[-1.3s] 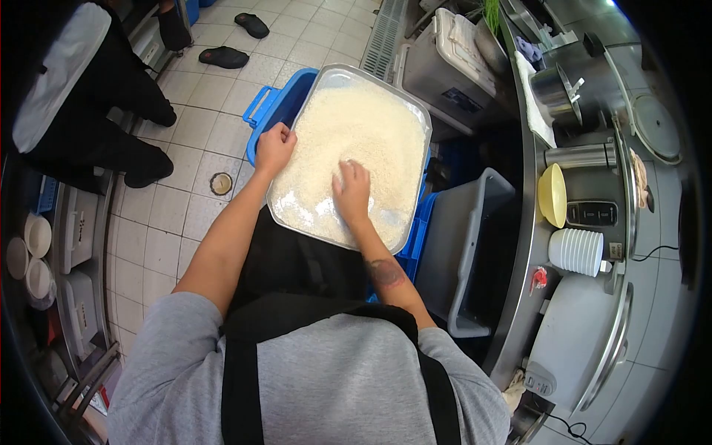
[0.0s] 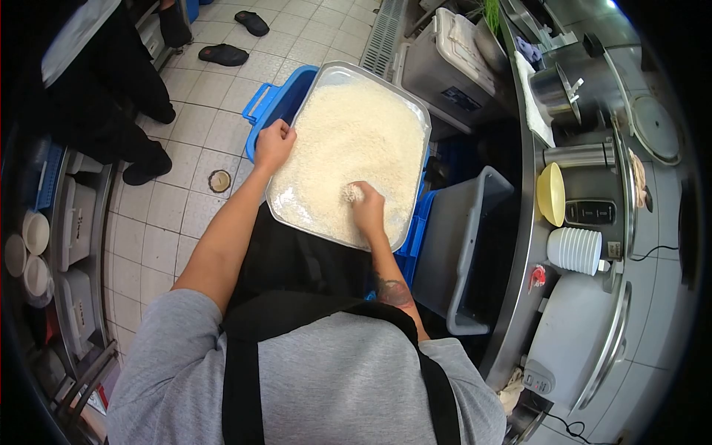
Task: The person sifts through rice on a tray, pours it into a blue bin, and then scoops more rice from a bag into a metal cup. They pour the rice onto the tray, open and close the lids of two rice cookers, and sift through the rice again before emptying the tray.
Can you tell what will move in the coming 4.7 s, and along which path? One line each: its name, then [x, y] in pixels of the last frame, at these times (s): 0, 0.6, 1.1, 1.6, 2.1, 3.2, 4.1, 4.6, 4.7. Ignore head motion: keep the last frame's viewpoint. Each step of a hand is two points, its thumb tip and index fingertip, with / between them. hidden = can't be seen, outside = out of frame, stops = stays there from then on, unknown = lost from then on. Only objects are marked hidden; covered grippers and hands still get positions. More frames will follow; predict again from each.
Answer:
right hand: [356, 196]/[352, 183] [343, 179]/[360, 161] [374, 181]/[368, 169] [382, 180]/[392, 169] [376, 162]/[370, 148] [367, 143]/[371, 132] [356, 168]/[356, 154] [381, 160]/[375, 140] [371, 169]/[373, 150]

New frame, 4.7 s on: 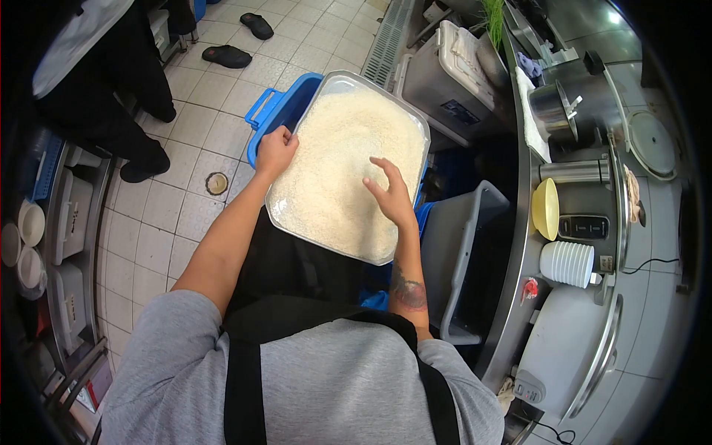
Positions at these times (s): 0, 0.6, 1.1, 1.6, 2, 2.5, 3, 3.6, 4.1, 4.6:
rectangular metal tray: [348, 166] [349, 167] [343, 178] [329, 205] [328, 196] [329, 208] [331, 220] [348, 183] [354, 172] [357, 174]
white rice: [348, 168] [351, 171] [344, 182] [331, 208] [339, 162] [344, 158] [344, 158] hidden hidden hidden
left hand: [296, 138]/[289, 142] [296, 136]/[289, 140] [287, 147]/[280, 143] [265, 164]/[262, 159] [269, 163]/[269, 154] [263, 191]/[265, 162] [255, 202]/[270, 170] [266, 172]/[279, 129] [281, 162]/[286, 146] [285, 162]/[282, 153]
right hand: [372, 180]/[374, 161] [401, 213]/[415, 205] [403, 237]/[410, 223] [402, 252]/[401, 251] [400, 245]/[399, 243] [394, 259]/[391, 249] [406, 272]/[405, 253] [381, 260]/[403, 245] [385, 298]/[382, 295] [343, 342]/[355, 339]

